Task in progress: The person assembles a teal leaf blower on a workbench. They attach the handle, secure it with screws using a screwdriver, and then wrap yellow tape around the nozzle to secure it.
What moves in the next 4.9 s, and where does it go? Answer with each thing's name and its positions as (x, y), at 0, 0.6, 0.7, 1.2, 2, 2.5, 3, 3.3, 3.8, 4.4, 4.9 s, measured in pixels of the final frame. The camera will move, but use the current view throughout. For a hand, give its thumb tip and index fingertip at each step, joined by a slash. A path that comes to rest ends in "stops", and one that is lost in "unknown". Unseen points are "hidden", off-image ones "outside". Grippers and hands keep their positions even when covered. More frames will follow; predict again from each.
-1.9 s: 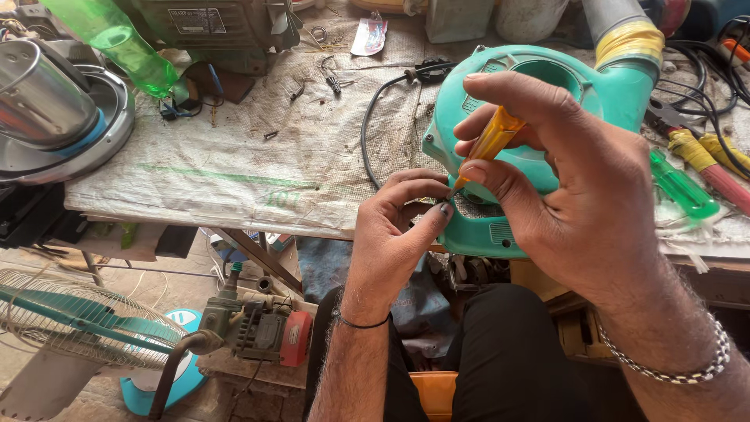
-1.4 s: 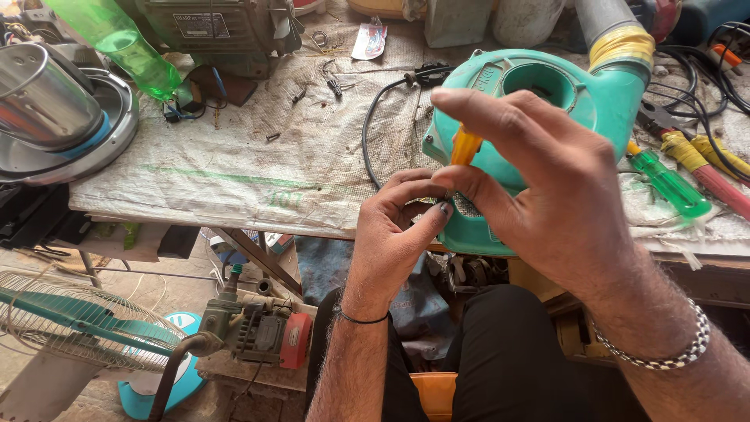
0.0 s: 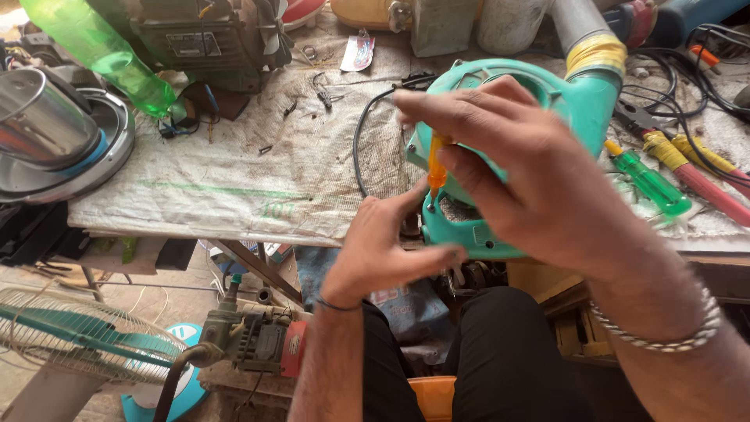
small yellow-orange screwdriver: (438, 164) (442, 166) (440, 168) (439, 166) (436, 166) (436, 175) (442, 162) (438, 174) (444, 187) (436, 193) (441, 185)
left hand: (452, 250)/(440, 192) (434, 175)/(435, 198) (437, 175)/(435, 197) (443, 175)/(437, 196) (434, 178)/(431, 198) (447, 171)/(437, 198) (445, 176)/(435, 196) (440, 188)/(442, 190) (442, 196)/(436, 214) (437, 208)/(433, 223) (437, 204)/(435, 213)
right hand: (437, 165)/(405, 105) (437, 168)/(404, 104) (431, 169)/(407, 109) (434, 177)/(406, 93) (428, 169)/(413, 105) (443, 168)/(401, 122) (428, 180)/(411, 120) (419, 190)/(396, 135) (435, 207)/(419, 148) (455, 209)/(423, 167) (439, 203)/(409, 150)

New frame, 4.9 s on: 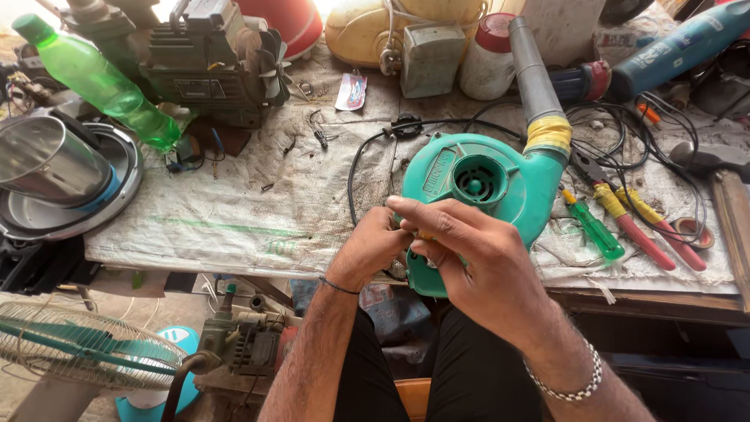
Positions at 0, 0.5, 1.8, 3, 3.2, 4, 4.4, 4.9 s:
small yellow-orange screwdriver: (423, 234) (420, 235) (558, 257) (547, 296) (522, 293) (496, 292) (483, 290) (475, 287)
left hand: (420, 229)/(419, 236) (424, 231)/(421, 235) (266, 185)/(262, 177) (452, 302)/(459, 292) (451, 300)/(457, 271) (452, 301)/(451, 269) (455, 297)/(455, 260) (451, 290)/(457, 261)
right hand: (421, 246)/(397, 206) (416, 243)/(397, 208) (544, 259)/(576, 206) (538, 306)/(568, 250) (512, 301)/(534, 253) (482, 298)/(502, 261) (467, 302)/(475, 255) (476, 295)/(469, 251)

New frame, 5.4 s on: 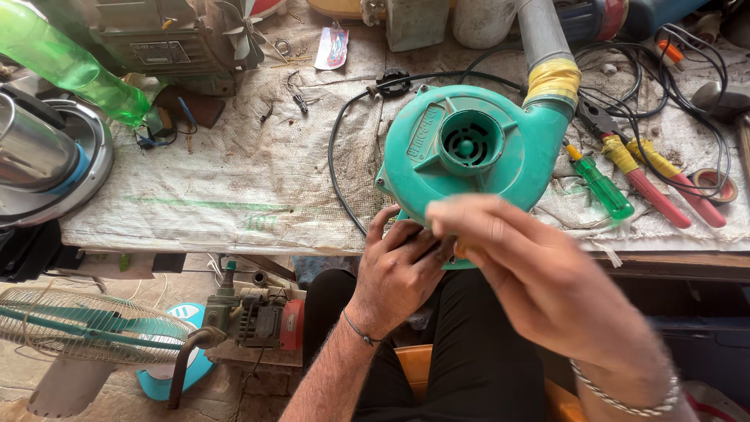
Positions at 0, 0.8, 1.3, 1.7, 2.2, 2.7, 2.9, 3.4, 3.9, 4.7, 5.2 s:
small yellow-orange screwdriver: (462, 250) (576, 236) (669, 225) (534, 218) (534, 218) (534, 218) (534, 218) (534, 218) (534, 218) (534, 218) hidden
green-handled screwdriver: (598, 182) (598, 182) (598, 182) (600, 180) (675, 209) (478, 346) (529, 316) (525, 301) (540, 320) (555, 286) (537, 236)
left hand: (445, 258)/(453, 236) (450, 241)/(447, 234) (447, 250)/(450, 227) (470, 278)/(452, 231) (467, 274)/(464, 255) (323, 257)/(343, 256) (407, 295)/(434, 272) (469, 314)/(480, 290) (479, 318)/(482, 296) (490, 309)/(482, 265) (463, 273)/(462, 248)
right hand: (462, 256)/(435, 215) (466, 265)/(462, 226) (607, 228)/(650, 209) (575, 177)/(594, 174) (652, 220)/(663, 211) (462, 355)/(463, 317) (502, 329)/(516, 290) (522, 312)/(518, 276) (538, 329)/(530, 304) (544, 300)/(621, 228) (525, 261)/(575, 195)

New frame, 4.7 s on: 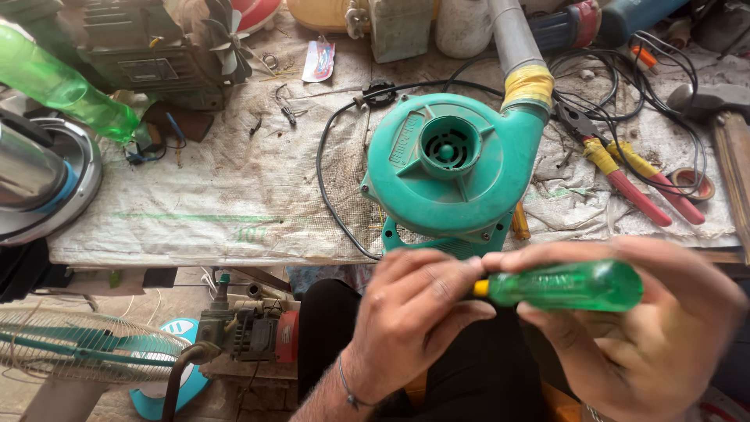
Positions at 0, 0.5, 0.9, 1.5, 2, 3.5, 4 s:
green-handled screwdriver: (541, 287) (520, 238) (489, 241) (474, 246) (469, 254) (493, 230) (474, 232)
left hand: (481, 313)/(471, 269) (455, 277)/(452, 253) (443, 263)/(443, 233) (438, 243)/(440, 228) (435, 245)/(441, 230) (433, 244)/(444, 227) (433, 243)/(444, 224)
right hand: (531, 301)/(599, 227) (511, 263)/(554, 197) (474, 263)/(512, 203) (457, 266)/(454, 208) (442, 275)/(439, 215) (469, 264)/(487, 192) (449, 263)/(451, 200)

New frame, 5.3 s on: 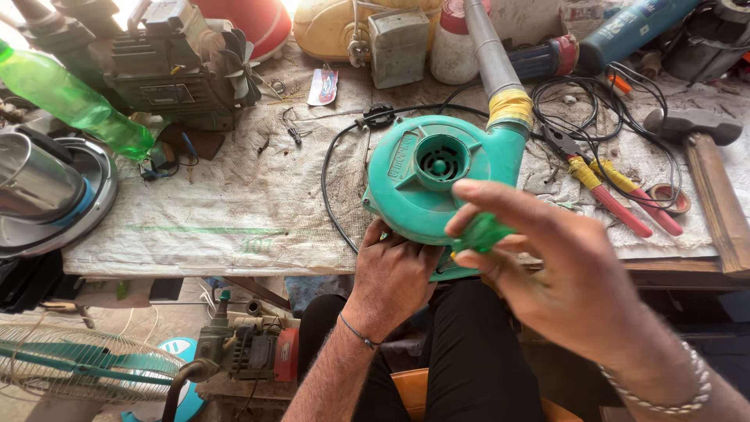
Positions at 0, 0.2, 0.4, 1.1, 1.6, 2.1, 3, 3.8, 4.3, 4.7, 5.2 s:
green-handled screwdriver: (480, 234) (644, 200) (623, 186) (563, 189) (559, 185) (549, 206) (411, 206) (500, 181) (654, 170) (611, 176) (604, 176)
left hand: (422, 259)/(440, 235) (423, 259)/(441, 240) (426, 260)/(441, 241) (424, 261)/(441, 243) (425, 265)/(441, 240) (436, 285)/(390, 218) (435, 292)/(414, 227) (431, 294)/(417, 228) (471, 263)/(436, 205) (481, 266)/(486, 246) (484, 265)/(488, 246)
right hand: (456, 251)/(454, 183) (582, 219)/(631, 155) (585, 208)/(659, 135) (541, 211)/(564, 148) (531, 207)/(557, 143) (495, 225)/(518, 156) (408, 233)/(383, 173) (477, 205)/(488, 150) (665, 159)/(648, 148) (566, 193)/(575, 153) (555, 206)/(591, 132)

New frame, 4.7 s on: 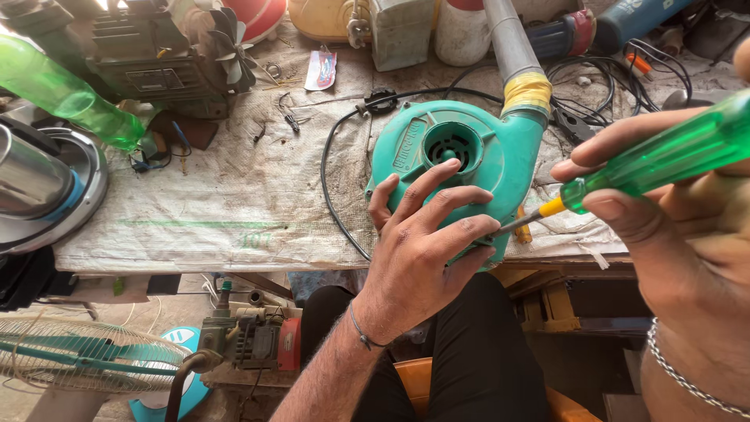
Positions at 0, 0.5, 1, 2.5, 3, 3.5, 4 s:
teal leaf blower: (452, 170) (452, 170) (452, 170) (440, 193) (435, 218) (441, 205) (437, 199)
green-handled screwdriver: (639, 168) (627, 166) (613, 175) (483, 160) (413, 150) (377, 142) (397, 152)
left hand: (488, 259)/(494, 238) (491, 258)/(496, 239) (495, 253)/(499, 226) (434, 247)/(440, 219) (403, 243)/(409, 199) (399, 241)/(404, 209) (404, 221)/(410, 206)
right hand: (587, 186)/(597, 142) (570, 198)/(614, 118) (569, 214)/(629, 121) (520, 110)/(447, 140) (318, 77)/(293, 56) (359, 160)/(349, 85) (372, 182)/(349, 86)

